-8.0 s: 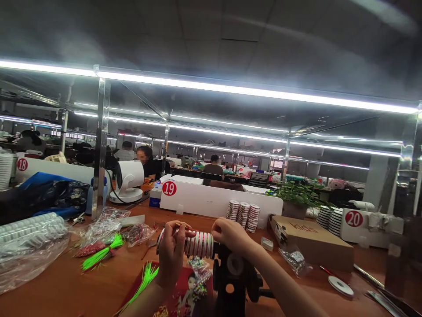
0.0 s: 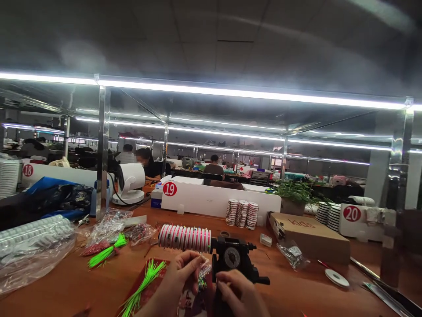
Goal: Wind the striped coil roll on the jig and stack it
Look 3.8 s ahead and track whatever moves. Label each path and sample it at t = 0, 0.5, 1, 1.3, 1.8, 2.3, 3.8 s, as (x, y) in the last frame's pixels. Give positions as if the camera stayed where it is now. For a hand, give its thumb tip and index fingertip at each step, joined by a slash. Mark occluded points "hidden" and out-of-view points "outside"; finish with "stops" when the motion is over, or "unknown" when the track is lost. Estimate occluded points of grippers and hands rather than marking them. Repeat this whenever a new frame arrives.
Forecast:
left hand: (204, 258)/(202, 265) (201, 254)/(201, 261) (202, 248)/(202, 254) (202, 243)/(202, 248) (203, 239)/(202, 245) (203, 239)/(201, 245) (201, 249)/(202, 255)
right hand: (219, 273)/(214, 275) (213, 244)/(211, 251) (214, 245)/(211, 251) (214, 247)/(211, 252) (215, 247)/(211, 253) (214, 247)/(211, 251) (214, 243)/(210, 248)

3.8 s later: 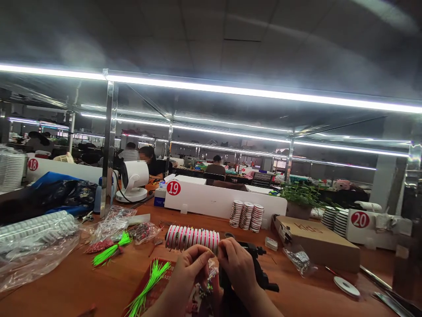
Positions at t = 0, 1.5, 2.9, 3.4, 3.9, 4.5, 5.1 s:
black winding jig crank handle: (272, 286) (272, 286) (272, 286) (272, 286) (272, 286) (270, 255) (278, 305)
right hand: (224, 245)/(219, 251) (223, 275)/(208, 271) (212, 274)/(201, 275) (223, 291)/(211, 297) (240, 289)/(231, 289) (277, 266)/(262, 250) (273, 300)/(264, 299)

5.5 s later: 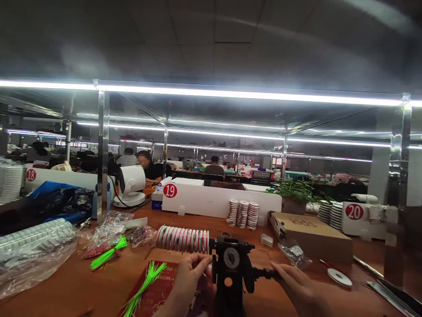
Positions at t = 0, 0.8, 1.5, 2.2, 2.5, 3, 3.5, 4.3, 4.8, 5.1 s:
black winding jig crank handle: (276, 274) (262, 264) (266, 288) (265, 282) (266, 283) (265, 283) (267, 285) (269, 290) hidden hidden
left hand: (215, 256)/(211, 265) (214, 252)/(210, 261) (215, 250)/(211, 258) (214, 264)/(210, 275) (208, 272)/(204, 283) (205, 275)/(203, 287) (206, 262)/(211, 264) (207, 264)/(212, 267) (207, 265)/(207, 271) (206, 262)/(205, 269)
right hand: (279, 280)/(269, 265) (256, 262)/(251, 262) (264, 290)/(255, 286) (261, 283)/(254, 284) stops

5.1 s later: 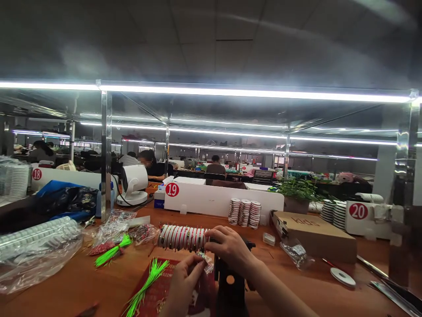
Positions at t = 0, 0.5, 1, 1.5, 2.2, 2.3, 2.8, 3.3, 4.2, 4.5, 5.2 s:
left hand: (209, 260)/(207, 267) (210, 262)/(209, 271) (208, 258)/(210, 261) (208, 240)/(209, 247) (206, 251)/(205, 258) (207, 245)/(205, 253) (204, 244)/(209, 238) (202, 245)/(209, 231) (202, 249)/(211, 233) stops
right hand: (207, 248)/(206, 248) (208, 244)/(204, 244) (210, 232)/(206, 235) (208, 239)/(206, 239) (213, 237)/(205, 239) (212, 235)/(205, 237) (210, 226)/(210, 234) (213, 235)/(210, 235) (217, 234)/(214, 237) (214, 235)/(212, 239) (213, 237)/(211, 241)

